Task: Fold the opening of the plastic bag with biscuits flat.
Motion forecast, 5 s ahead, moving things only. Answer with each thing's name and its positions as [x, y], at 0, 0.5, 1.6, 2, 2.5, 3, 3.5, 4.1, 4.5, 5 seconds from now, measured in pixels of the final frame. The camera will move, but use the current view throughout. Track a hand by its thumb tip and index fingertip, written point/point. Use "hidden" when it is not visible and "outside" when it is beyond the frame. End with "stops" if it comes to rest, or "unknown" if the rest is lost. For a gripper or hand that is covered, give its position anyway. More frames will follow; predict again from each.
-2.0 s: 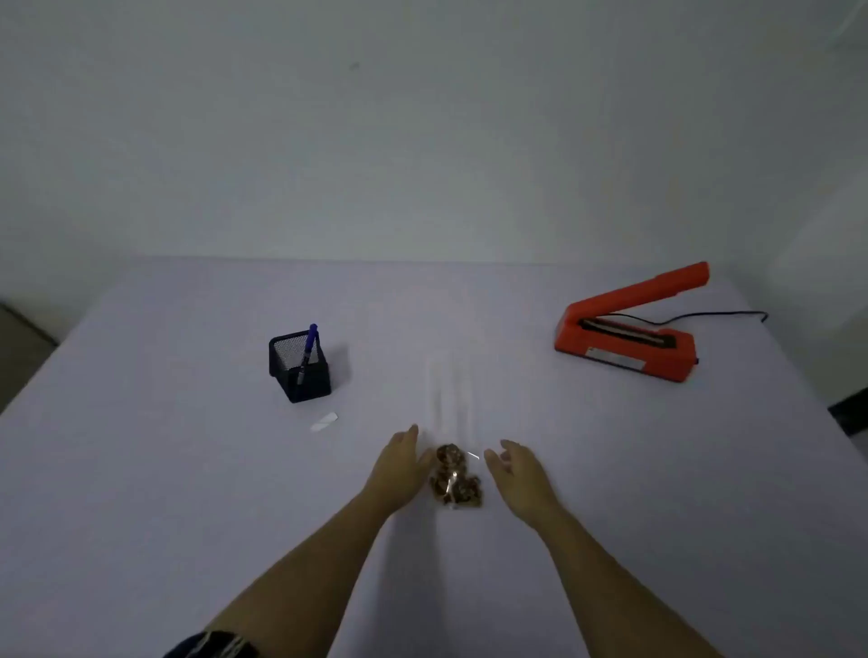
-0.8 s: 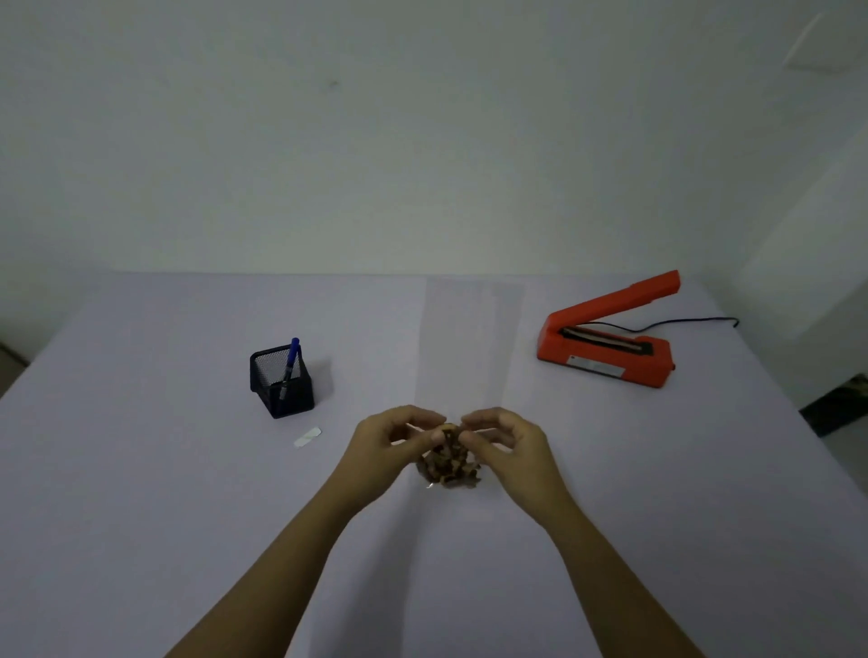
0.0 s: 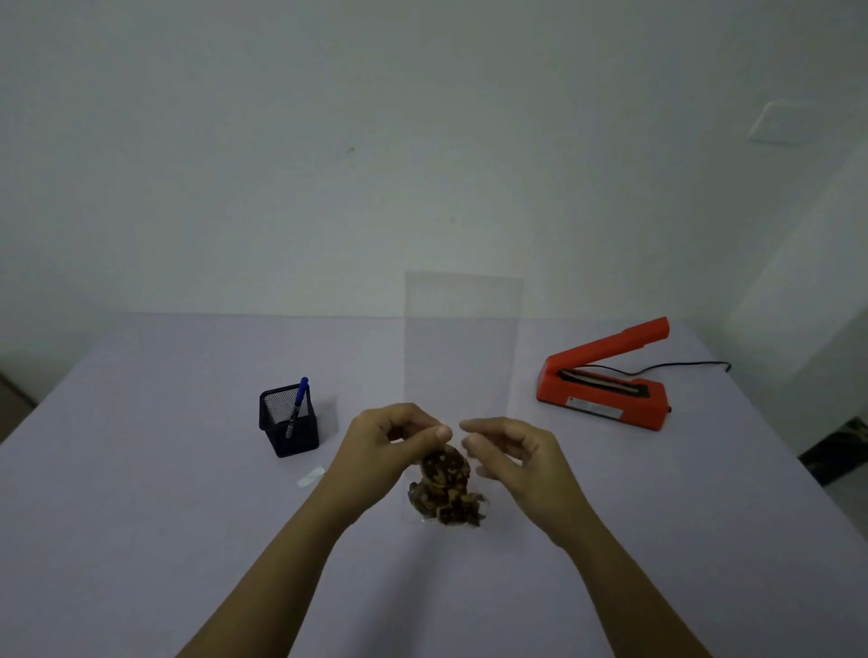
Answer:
clear plastic bag of biscuits: [454, 418] [449, 454] [453, 501] [446, 526] [446, 517] [443, 517] [443, 519] [443, 521] [444, 518] [444, 514]
left hand: [448, 431]/[451, 437] [437, 425]/[445, 412] [444, 473]/[448, 461] [434, 513]/[434, 512] [430, 515]/[413, 473] [428, 520]/[424, 506] [432, 516]/[432, 513] [434, 510]/[434, 478] [436, 511]/[436, 452] [434, 507]/[440, 474]
right hand: [467, 440]/[459, 425] [464, 437]/[460, 421] [460, 472]/[454, 460] [448, 514]/[447, 507] [460, 520]/[462, 501] [458, 520]/[448, 511] [450, 511]/[444, 512] [449, 506]/[445, 481] [446, 510]/[453, 449] [450, 508]/[450, 480]

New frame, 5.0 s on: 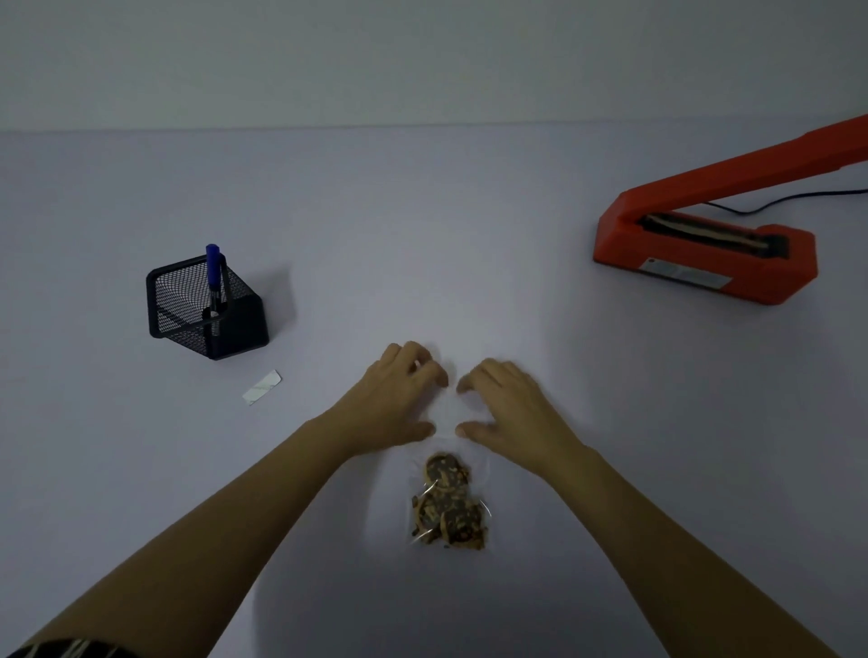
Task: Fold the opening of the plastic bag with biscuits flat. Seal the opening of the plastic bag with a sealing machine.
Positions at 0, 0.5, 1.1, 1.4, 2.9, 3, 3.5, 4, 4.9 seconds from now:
clear plastic bag of biscuits: [449, 445] [450, 444] [449, 442] [449, 443] [460, 459] stops
red heat sealing machine: [707, 241] [707, 241] [707, 241] [707, 241] [707, 241] [707, 241] [707, 241] [726, 306] [724, 344]
left hand: [435, 426]/[443, 378] [436, 423]/[449, 388] [438, 425]/[436, 326] [433, 425]/[432, 399] [440, 369]/[434, 315] [443, 349]/[446, 297] [615, 276]/[594, 226] [611, 329]/[626, 270] [426, 419]/[374, 394]
right hand: [458, 426]/[458, 387] [459, 427]/[452, 393] [454, 423]/[471, 315] [460, 423]/[459, 388] [479, 375]/[505, 320] [531, 341]/[562, 311] [733, 310]/[811, 286] [751, 406]/[798, 355] [502, 430]/[514, 426]

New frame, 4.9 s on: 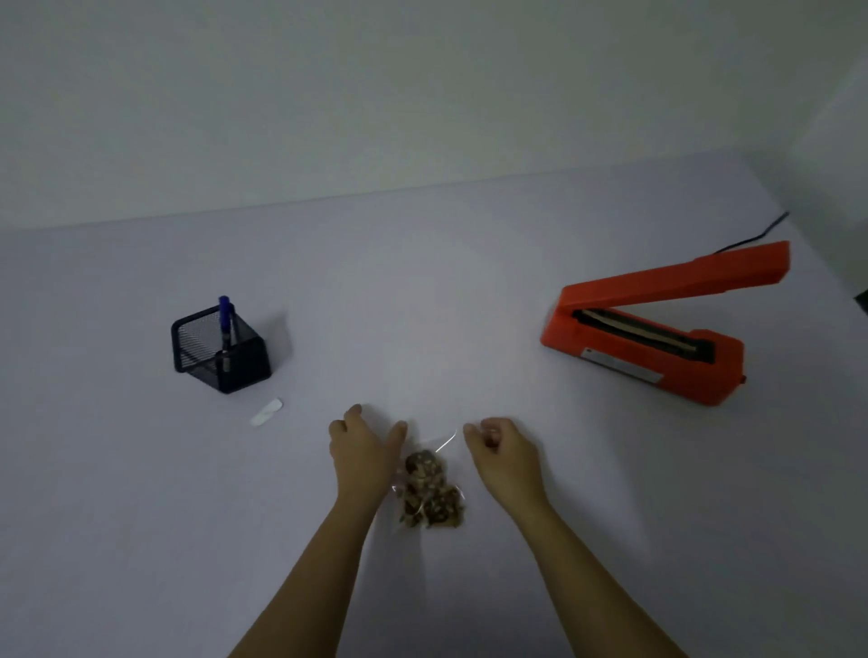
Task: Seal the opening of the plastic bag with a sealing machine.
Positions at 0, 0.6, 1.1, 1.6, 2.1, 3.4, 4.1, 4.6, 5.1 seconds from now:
clear plastic bag of biscuits: [431, 448] [434, 441] [575, 453] [627, 442] [628, 432] [619, 440] [607, 438] stops
red heat sealing machine: [646, 339] [646, 339] [646, 339] [646, 339] [658, 336] [628, 343] stops
left hand: [402, 425]/[358, 409] [423, 425]/[423, 424] [567, 424]/[570, 433] [618, 393]/[624, 416] [613, 387]/[623, 404] [608, 388]/[613, 406] [602, 397]/[610, 411] stops
right hand: [465, 425]/[477, 424] [453, 424]/[456, 417] [596, 429]/[586, 429] [681, 402]/[681, 404] [746, 230]/[726, 202] [727, 331]/[719, 306] stops

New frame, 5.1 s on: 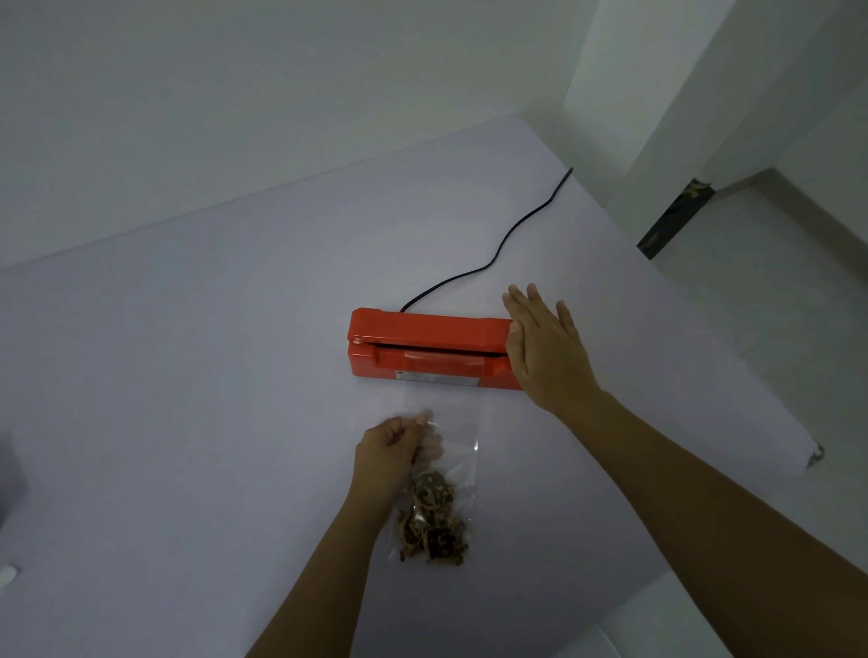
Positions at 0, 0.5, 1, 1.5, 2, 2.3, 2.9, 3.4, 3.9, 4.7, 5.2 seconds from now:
clear plastic bag of biscuits: [438, 464] [440, 463] [442, 461] [441, 457] [442, 456] [439, 454] [447, 434] [459, 430] [458, 427] [467, 421] [337, 485]
left hand: [422, 419]/[434, 426] [425, 417]/[436, 430] [426, 415]/[438, 431] [425, 416]/[437, 438] [422, 415]/[433, 413] [421, 387]/[431, 406] [413, 360]/[423, 376] [426, 347]/[435, 348] [428, 352]/[437, 377] [444, 353]/[451, 357] [305, 454]/[320, 448]
right hand: [517, 323]/[510, 292] [518, 322]/[510, 293] [511, 326]/[507, 286] [466, 283]/[464, 242] [515, 161]/[516, 121] [523, 372]/[534, 299] [496, 370]/[518, 302] [496, 370]/[518, 303] [496, 370]/[518, 303] [498, 370]/[521, 300] [421, 425]/[399, 425]

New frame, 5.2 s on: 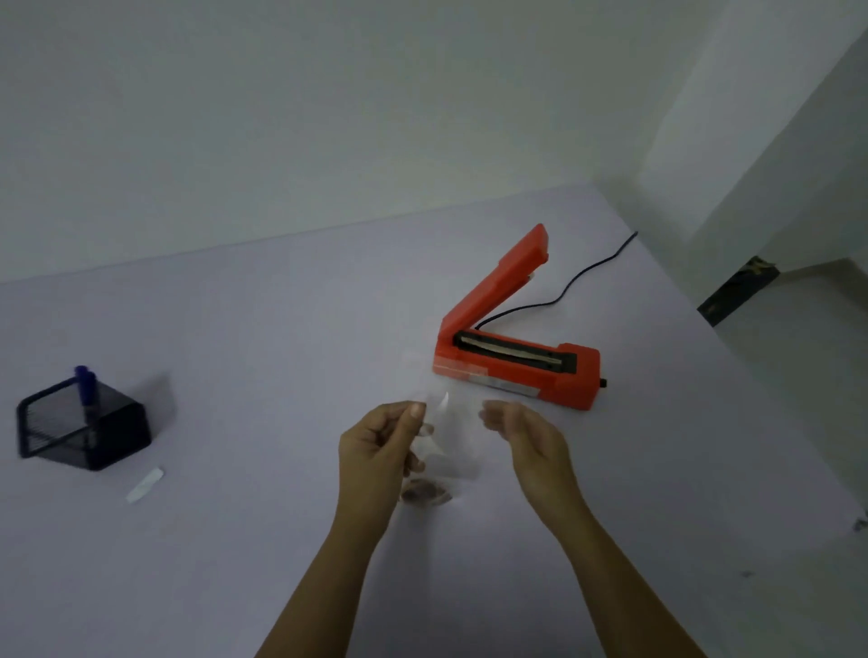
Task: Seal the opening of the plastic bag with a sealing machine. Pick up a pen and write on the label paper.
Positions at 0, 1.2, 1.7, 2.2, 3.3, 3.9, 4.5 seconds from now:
clear plastic bag of biscuits: [437, 437] [288, 522] stops
blue marker pen: [89, 403] [89, 403] [89, 403] [87, 395] [121, 373] [203, 368] [191, 394]
small blue pen cap: hidden hidden hidden hidden [56, 428] [47, 506] hidden
left hand: [413, 410]/[426, 408] [277, 443]/[279, 459] [55, 447]/[60, 438] [18, 421]/[43, 423] [56, 423]/[66, 435] [45, 514]/[46, 537] [31, 554]/[37, 554]
right hand: [501, 408]/[484, 406] [327, 417]/[339, 405] [228, 370]/[231, 367] [50, 380]/[70, 371] [101, 363]/[82, 403] [177, 357]/[166, 396] [155, 391]/[144, 414]

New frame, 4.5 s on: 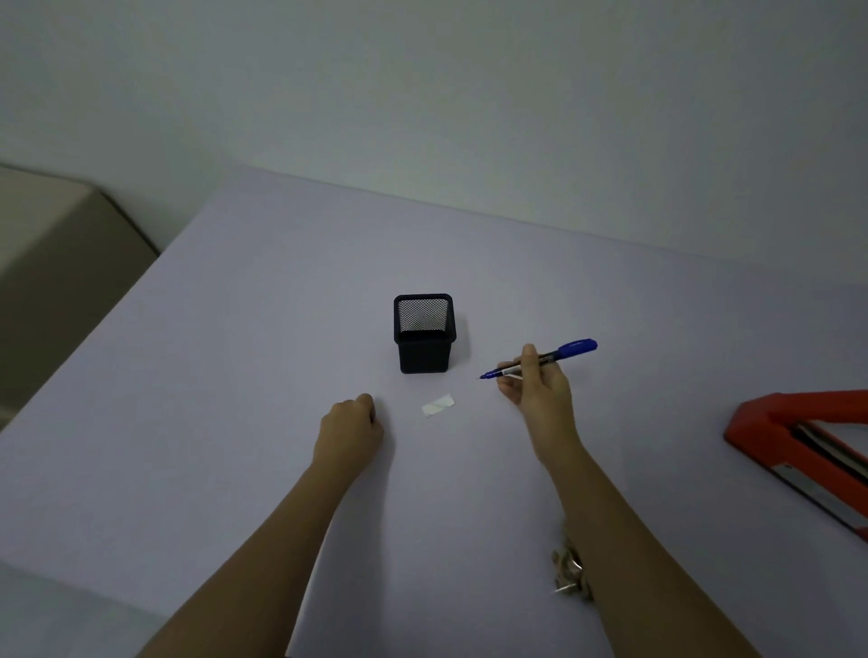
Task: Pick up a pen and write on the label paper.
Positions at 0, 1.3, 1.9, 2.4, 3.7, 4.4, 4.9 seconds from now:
blue marker pen: [540, 360] [480, 411] [462, 400] [470, 398] [484, 404] stops
left hand: [364, 420]/[366, 422] [434, 412]/[430, 403] [436, 417]/[433, 416] [436, 407]/[425, 396] [439, 400]/[444, 382] [440, 433]/[431, 418] [450, 418]/[426, 409]
right hand: [530, 346]/[514, 361] [446, 398]/[448, 396] [435, 392]/[435, 395] [445, 387]/[440, 392] [457, 385]/[447, 391] [459, 386]/[450, 391] [463, 385]/[455, 388]

